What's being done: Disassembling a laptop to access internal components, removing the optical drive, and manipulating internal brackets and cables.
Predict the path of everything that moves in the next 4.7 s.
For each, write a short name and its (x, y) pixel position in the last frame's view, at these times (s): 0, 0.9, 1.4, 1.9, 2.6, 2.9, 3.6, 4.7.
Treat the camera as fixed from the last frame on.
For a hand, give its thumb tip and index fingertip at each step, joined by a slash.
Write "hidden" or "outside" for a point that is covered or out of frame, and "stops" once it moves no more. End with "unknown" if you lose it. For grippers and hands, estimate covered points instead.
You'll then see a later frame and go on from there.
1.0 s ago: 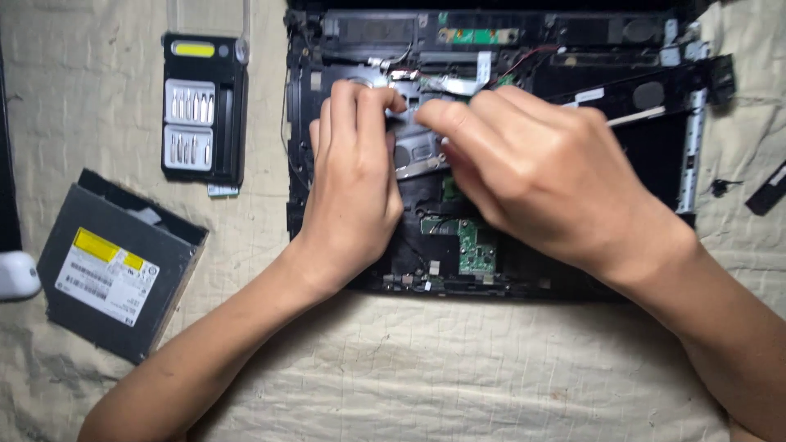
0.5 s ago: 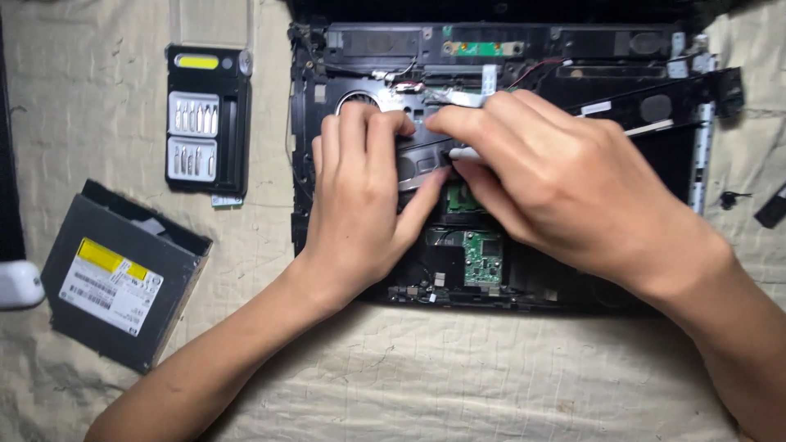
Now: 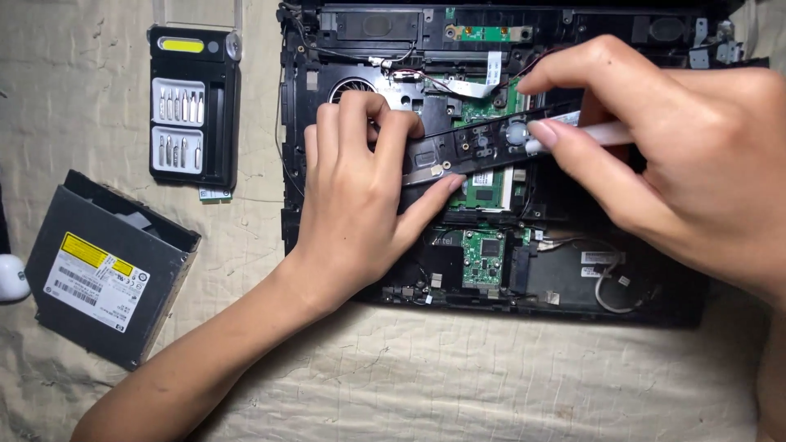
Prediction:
white pen-style screwdriver: (602, 134) (566, 135) (579, 113) (580, 106) (536, 140) (556, 135) (564, 123) (583, 108)
long black plastic cover strip: (559, 123) (540, 128) (532, 132) (534, 132) (523, 136) (517, 136) (524, 141) (535, 136)
left hand: (459, 170)/(409, 133) (463, 167)/(461, 140) (465, 169)/(461, 145) (469, 168)/(465, 145) (467, 171)/(463, 144) (464, 167)/(464, 145) (461, 169)/(453, 121) (477, 168)/(443, 117)
right hand: (534, 120)/(529, 89) (517, 130)/(504, 94) (526, 132)/(523, 84) (525, 126)/(525, 82) (514, 139)/(478, 111) (495, 118)/(502, 118) (510, 116)/(499, 77) (523, 113)/(511, 77)

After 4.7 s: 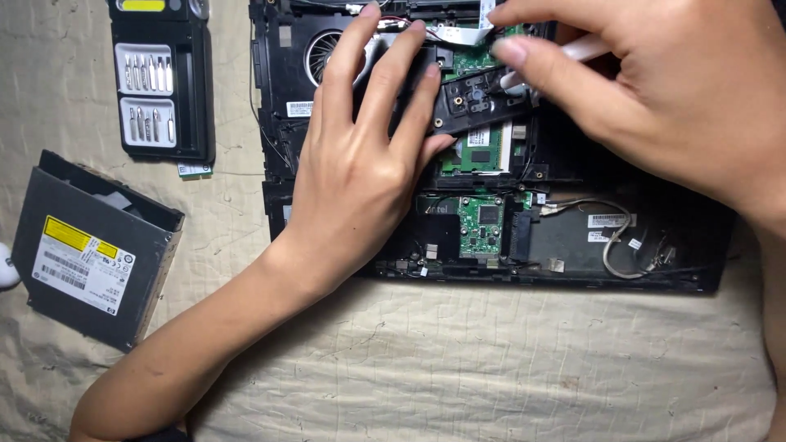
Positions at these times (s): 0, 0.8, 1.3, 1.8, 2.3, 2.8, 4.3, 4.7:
white pen-style screwdriver: (580, 50) (601, 46) (598, 59) (596, 62) (590, 87) (567, 85) hidden (612, 42)
right hand: (512, 61)/(499, 20) (544, 80)/(573, 65) (544, 81)/(572, 61) (547, 83)/(574, 66) (549, 97)/(493, 51) (539, 91)/(484, 54) unknown

